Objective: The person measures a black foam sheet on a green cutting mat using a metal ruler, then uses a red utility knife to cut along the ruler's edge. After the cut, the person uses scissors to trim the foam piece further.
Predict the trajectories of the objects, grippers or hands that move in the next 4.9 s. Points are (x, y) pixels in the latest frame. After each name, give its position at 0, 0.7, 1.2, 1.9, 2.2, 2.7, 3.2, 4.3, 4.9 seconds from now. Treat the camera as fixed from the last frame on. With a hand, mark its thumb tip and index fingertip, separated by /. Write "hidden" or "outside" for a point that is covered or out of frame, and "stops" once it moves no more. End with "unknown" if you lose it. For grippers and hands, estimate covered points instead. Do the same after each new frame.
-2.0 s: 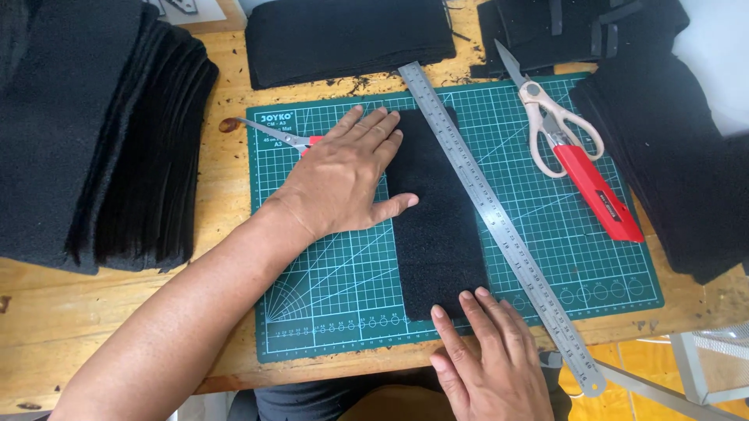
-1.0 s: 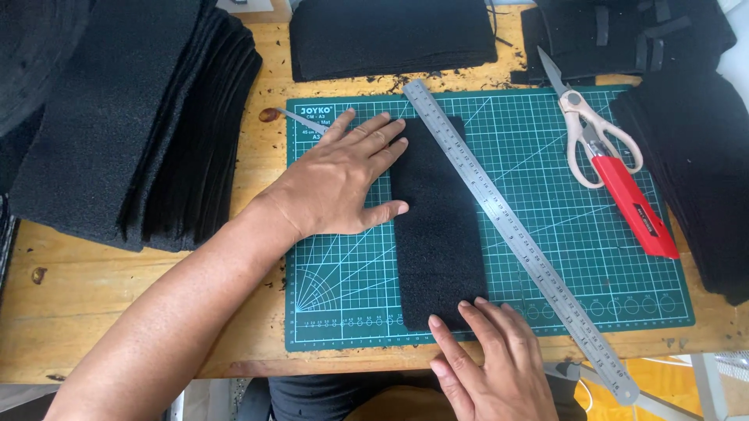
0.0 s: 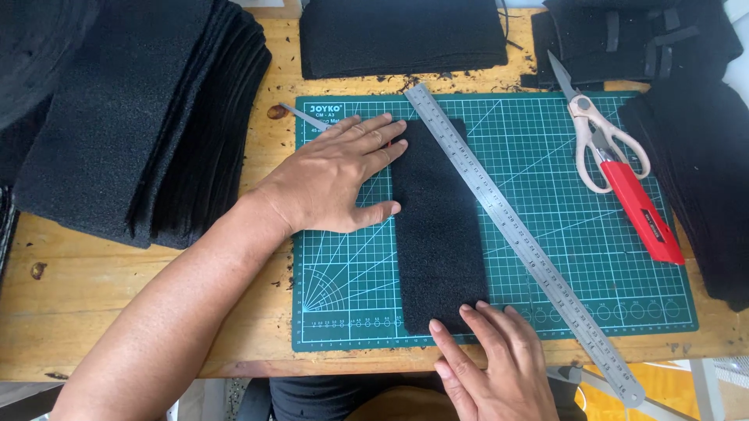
left hand: (396, 211)/(406, 143) (390, 188)/(403, 143) (391, 186)/(402, 142) (404, 199)/(403, 141) (403, 200)/(402, 142) (402, 202)/(401, 142) (397, 200)/(403, 143) (401, 202)/(401, 143) (455, 243)/(431, 152)
right hand: (441, 365)/(432, 326) (422, 370)/(416, 327) (417, 369)/(410, 327) (448, 366)/(439, 317) (444, 363)/(425, 329) stops

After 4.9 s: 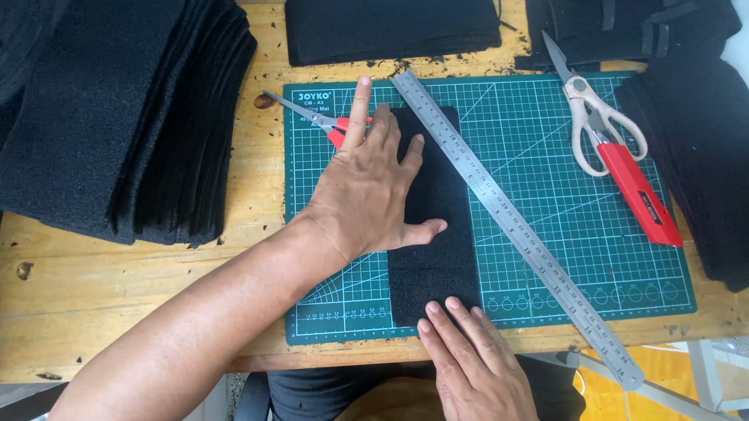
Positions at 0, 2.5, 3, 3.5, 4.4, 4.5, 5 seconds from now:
metal ruler: (510, 223) hidden hidden (440, 249) (456, 246) stops
left hand: (449, 232)/(423, 139) (461, 249)/(444, 148) (462, 253)/(443, 146) (450, 227)/(436, 147) (460, 235)/(452, 152) (460, 235)/(450, 153) (442, 188)/(443, 159)

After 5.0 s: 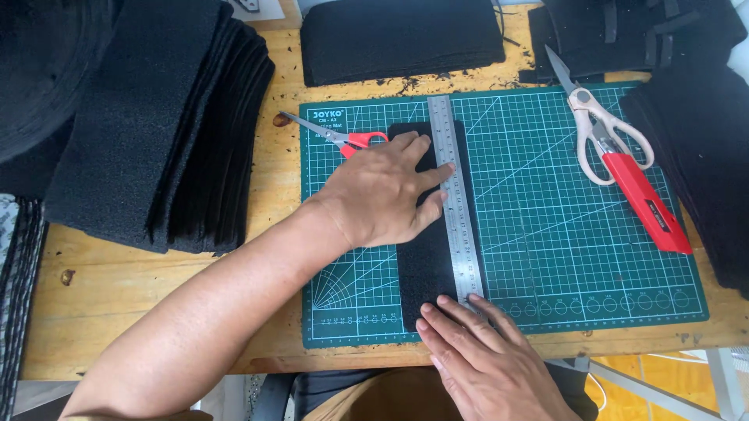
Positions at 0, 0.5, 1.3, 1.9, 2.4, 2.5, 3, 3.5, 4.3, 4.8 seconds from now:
metal ruler: (461, 249) (462, 246) (460, 243) (462, 243) (463, 244) (464, 243) (466, 244) (465, 244) (462, 244) (478, 238)
left hand: (447, 197)/(449, 169) (437, 186)/(450, 165) (459, 232)/(455, 162) (462, 231)/(460, 159) (461, 234)/(461, 160) (462, 234)/(461, 160) (461, 235)/(463, 158) (461, 234)/(462, 159) (462, 233)/(463, 159) (464, 239)/(451, 132)
right hand: (434, 359)/(417, 323) (433, 360)/(416, 324) (428, 361)/(415, 326) (431, 358)/(415, 324) (438, 386)/(446, 364) (452, 394)/(465, 368) (459, 395)/(463, 376) (457, 392)/(461, 375) (450, 385)/(468, 361) (512, 376)/(495, 354)

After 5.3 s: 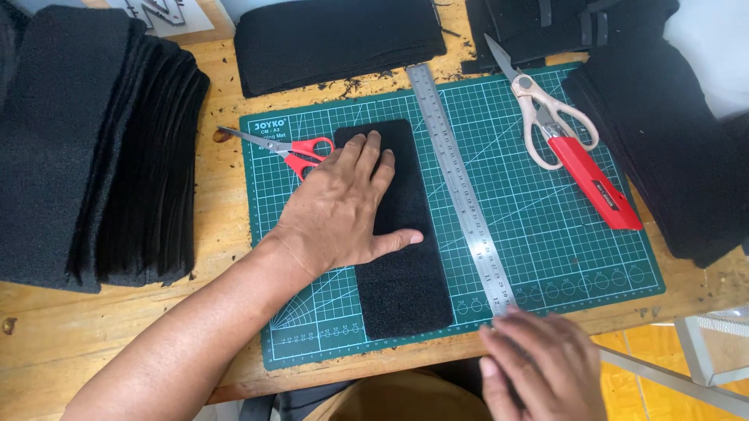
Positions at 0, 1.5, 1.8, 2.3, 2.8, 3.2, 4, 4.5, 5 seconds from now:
small red-handled scissors: (286, 149) (246, 155) (246, 160) (247, 159) (249, 157) (251, 156) (263, 152) stops
left hand: (421, 239)/(390, 151) (347, 169)/(370, 141) (356, 212)/(366, 162) (354, 212)/(364, 164) (355, 212)/(362, 163) (356, 209)/(362, 163) (372, 222)/(365, 157) (398, 232)/(363, 155) (416, 238)/(396, 156)
right hand: (478, 364)/(477, 337) (378, 376)/(373, 326) (378, 376)/(373, 326) (377, 376)/(372, 326) (377, 375)/(374, 326) (377, 374)/(372, 327) stops

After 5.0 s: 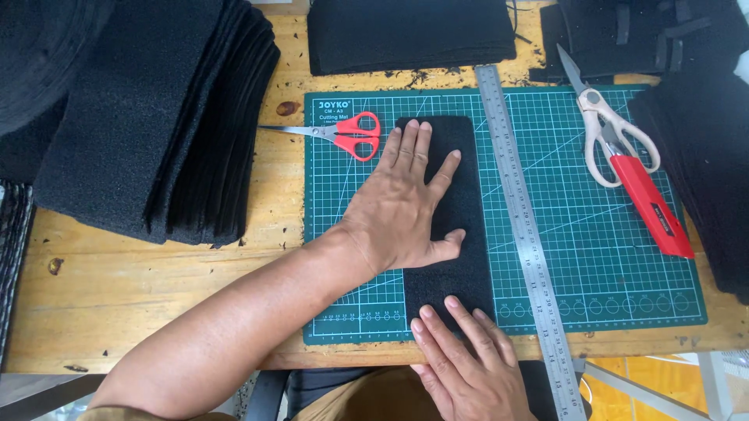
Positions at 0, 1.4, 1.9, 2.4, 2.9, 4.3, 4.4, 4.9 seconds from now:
metal ruler: (524, 233) (524, 233) (526, 238) (526, 242) (477, 238) (466, 237) stops
left hand: (468, 236)/(458, 153) (487, 237)/(473, 149) (486, 239)/(473, 149) (488, 236)/(474, 148) (477, 222)/(468, 146) (476, 217)/(477, 149) stops
right hand: (417, 363)/(413, 322) (416, 377)/(419, 331) (515, 378)/(555, 330) (534, 375)/(565, 317) (493, 393)/(515, 328) (472, 392)/(489, 332) stops

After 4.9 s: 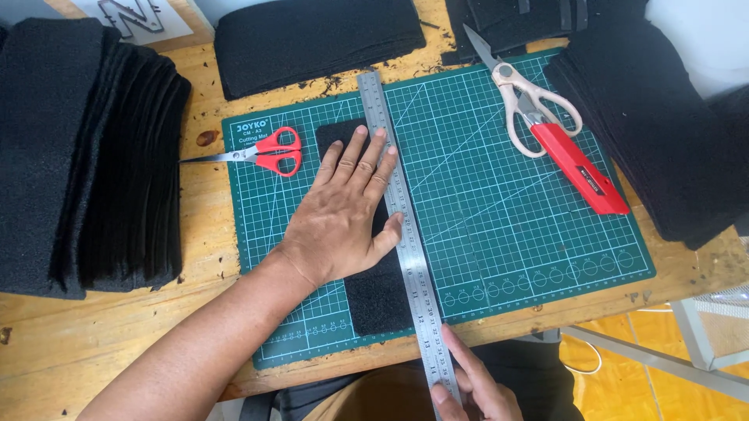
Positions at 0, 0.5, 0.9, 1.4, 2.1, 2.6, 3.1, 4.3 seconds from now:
left hand: (403, 217)/(394, 147) (404, 218)/(395, 148) (405, 218)/(395, 148) (407, 218)/(396, 148) (406, 218)/(395, 148) (406, 218)/(394, 148) (406, 220)/(394, 150) (420, 277)/(396, 161)
right hand: (438, 387)/(447, 327) (441, 385)/(444, 330) (441, 386)/(446, 329) (440, 387)/(446, 328) (440, 387)/(448, 329) (448, 386)/(447, 331) (429, 369)/(419, 326) (448, 342)/(443, 299)

